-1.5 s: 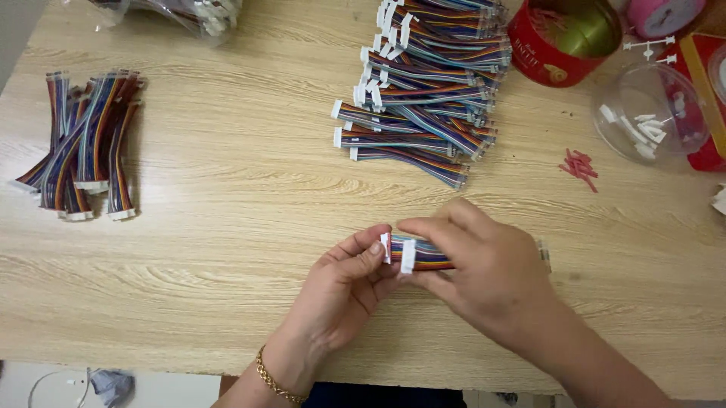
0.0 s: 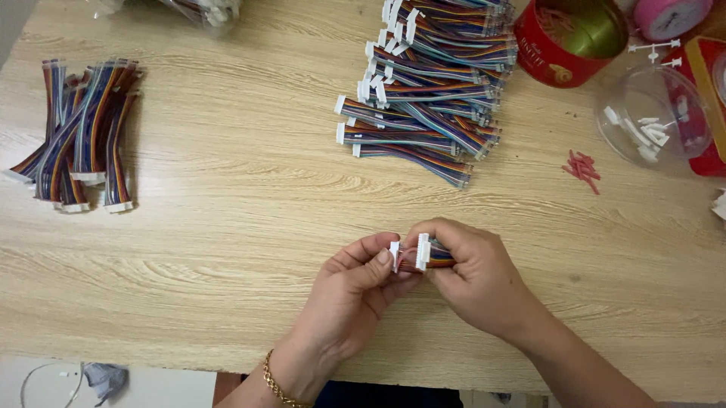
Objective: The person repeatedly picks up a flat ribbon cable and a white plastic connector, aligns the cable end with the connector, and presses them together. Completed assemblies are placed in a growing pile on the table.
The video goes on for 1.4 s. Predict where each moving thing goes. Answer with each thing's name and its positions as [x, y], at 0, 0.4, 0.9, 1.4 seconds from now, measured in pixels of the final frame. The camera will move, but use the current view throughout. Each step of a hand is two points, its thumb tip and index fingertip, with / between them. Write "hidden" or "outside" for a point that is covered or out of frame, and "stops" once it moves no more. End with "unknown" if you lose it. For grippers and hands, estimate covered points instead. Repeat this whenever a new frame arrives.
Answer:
small bunch of rainbow ribbon cables with white connectors: [439, 254] [440, 245] [438, 239] [433, 235]
right hand: [427, 267]/[408, 248] [412, 254]/[411, 244] [405, 250]/[408, 244] [423, 254]/[410, 233]

